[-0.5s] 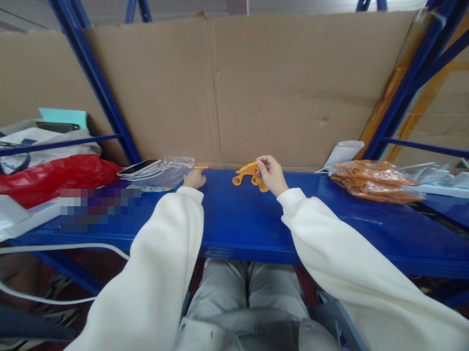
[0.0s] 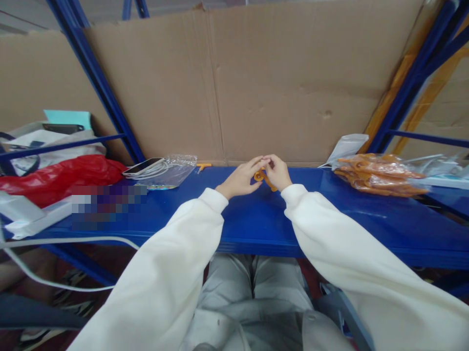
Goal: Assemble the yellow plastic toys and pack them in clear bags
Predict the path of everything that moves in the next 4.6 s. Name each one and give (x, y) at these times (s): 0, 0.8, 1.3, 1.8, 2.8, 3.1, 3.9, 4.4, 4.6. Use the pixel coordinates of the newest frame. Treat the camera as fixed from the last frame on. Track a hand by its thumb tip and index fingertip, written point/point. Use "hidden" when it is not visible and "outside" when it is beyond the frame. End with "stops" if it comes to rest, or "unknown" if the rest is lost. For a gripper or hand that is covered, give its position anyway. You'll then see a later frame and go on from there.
yellow T-handle with metal spiral shaft: (265, 175) (253, 164) (247, 163) (246, 162) (241, 162) stops
yellow plastic cone cap: (273, 186) (263, 166) (260, 166) (260, 162) (257, 162) stops
left hand: (258, 179)/(268, 160) (249, 166)/(253, 157) (244, 168)/(246, 157) (243, 166)/(244, 156) (238, 168)/(239, 158) (238, 167)/(240, 157) (238, 169)/(240, 161) stops
right hand: (261, 161)/(259, 163) (251, 160)/(250, 157) (260, 168)/(257, 164) (260, 165)/(256, 161) (258, 166)/(257, 159) (256, 160)/(260, 161) (255, 161)/(261, 164) stops

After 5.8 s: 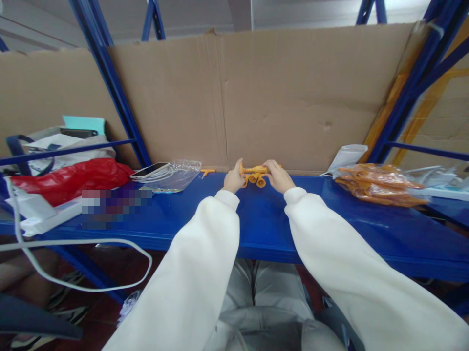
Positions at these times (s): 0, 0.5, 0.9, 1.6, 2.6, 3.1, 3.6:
yellow T-handle with metal spiral shaft: (244, 170) (243, 170) (242, 169) (243, 170) (241, 170) (240, 168) (224, 164)
yellow plastic cone cap: (262, 170) (262, 169) (261, 169) (263, 170) (293, 173) (293, 176) (287, 171)
left hand: (243, 176)/(240, 159) (242, 176)/(240, 161) (239, 175)/(239, 159) (240, 175)/(240, 159) (241, 175)/(238, 162) (241, 173)/(237, 161) (218, 167)/(222, 157)
right hand: (266, 174)/(258, 168) (265, 173)/(257, 167) (263, 170)/(258, 165) (269, 174)/(260, 166) (288, 177)/(291, 177) (287, 181)/(290, 181) (283, 176)/(285, 174)

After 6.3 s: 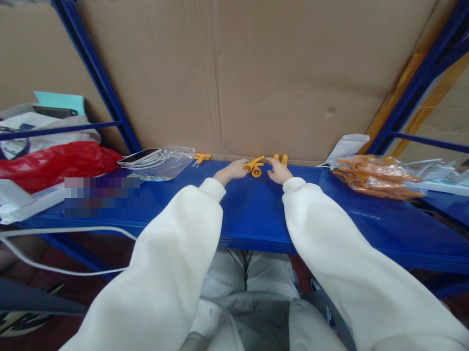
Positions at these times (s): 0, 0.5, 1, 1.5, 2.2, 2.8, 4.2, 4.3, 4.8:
yellow T-handle with shaft: (247, 168) (250, 168) (253, 169) (249, 170) (240, 172) (237, 161) stops
yellow plastic cone cap: (240, 173) (242, 172) (247, 178) (254, 172) (252, 169) (256, 161) stops
left hand: (246, 171)/(250, 164) (241, 176)/(245, 169) (246, 176)/(248, 174) (248, 168)/(250, 170) (238, 175)/(243, 170) (235, 165)/(237, 159) (236, 164)/(237, 149) stops
right hand: (269, 171)/(262, 160) (256, 177)/(257, 172) (257, 178)/(255, 171) (246, 177)/(247, 170) (260, 171)/(250, 166) (255, 162)/(252, 157) (255, 153)/(261, 163) stops

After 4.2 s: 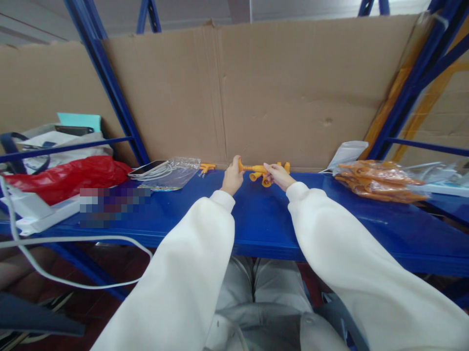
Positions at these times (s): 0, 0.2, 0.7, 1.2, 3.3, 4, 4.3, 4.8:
yellow T-handle with shaft: (243, 168) (243, 168) (243, 167) (252, 167) (253, 165) (251, 167) (254, 169) (255, 171)
left hand: (241, 172)/(241, 157) (241, 172)/(242, 158) (242, 172)/(243, 159) (250, 172)/(252, 157) (251, 170)/(252, 155) (248, 170)/(251, 156) (250, 172)/(254, 158) (250, 172)/(256, 155)
right hand: (259, 161)/(266, 170) (259, 161)/(265, 169) (261, 161)/(265, 168) (270, 161)/(270, 170) unknown

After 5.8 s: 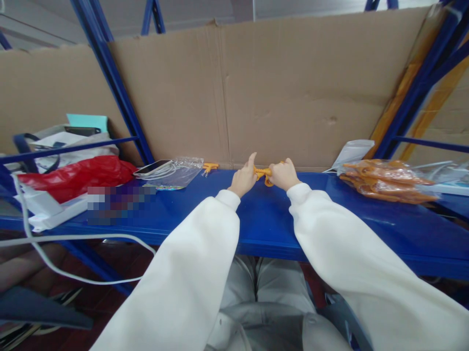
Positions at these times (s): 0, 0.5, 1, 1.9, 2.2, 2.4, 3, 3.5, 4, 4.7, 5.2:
left hand: (252, 174)/(254, 153) (252, 171)/(258, 156) (252, 172)/(259, 158) (253, 179)/(253, 165) (255, 176)/(257, 158) (254, 176)/(258, 160) (255, 175)/(257, 161) (254, 180)/(252, 167) (255, 173)/(257, 159) (256, 179)/(254, 166) (254, 176)/(256, 164)
right hand: (270, 173)/(270, 172) (268, 179)/(266, 179) (268, 180)/(266, 178) (270, 176)/(271, 175) (270, 176)/(271, 175) (270, 179)/(268, 177) (271, 176)/(271, 174) (270, 177)/(270, 175) (270, 178)/(269, 177) (270, 176)/(271, 175) (267, 182)/(265, 183)

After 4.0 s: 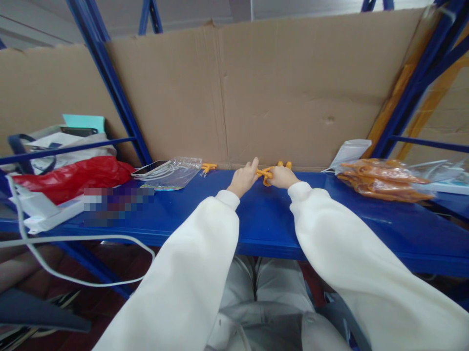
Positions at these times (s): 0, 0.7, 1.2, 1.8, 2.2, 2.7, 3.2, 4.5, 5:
yellow T-handle with shaft: (257, 173) (255, 174) (257, 173) (256, 174) (254, 179) (257, 173) (256, 173) (244, 173) (244, 173)
yellow plastic cone cap: (269, 175) (267, 173) (268, 177) (267, 175) (266, 180) (268, 178) (267, 175) (278, 167) (294, 177)
left hand: (254, 174)/(256, 159) (255, 179)/(253, 166) (253, 176)/(255, 164) (254, 178)/(254, 166) (253, 185)/(253, 172) (254, 176)/(258, 161) (255, 177)/(255, 166) (246, 177)/(241, 168) (246, 178)/(242, 168)
right hand: (269, 178)/(268, 177) (270, 176)/(270, 175) (267, 182)/(264, 183) (268, 178)/(267, 176) (267, 181)/(266, 179) (266, 182)/(264, 184) (267, 178)/(267, 176) (275, 169)/(275, 167) (295, 171)/(296, 170)

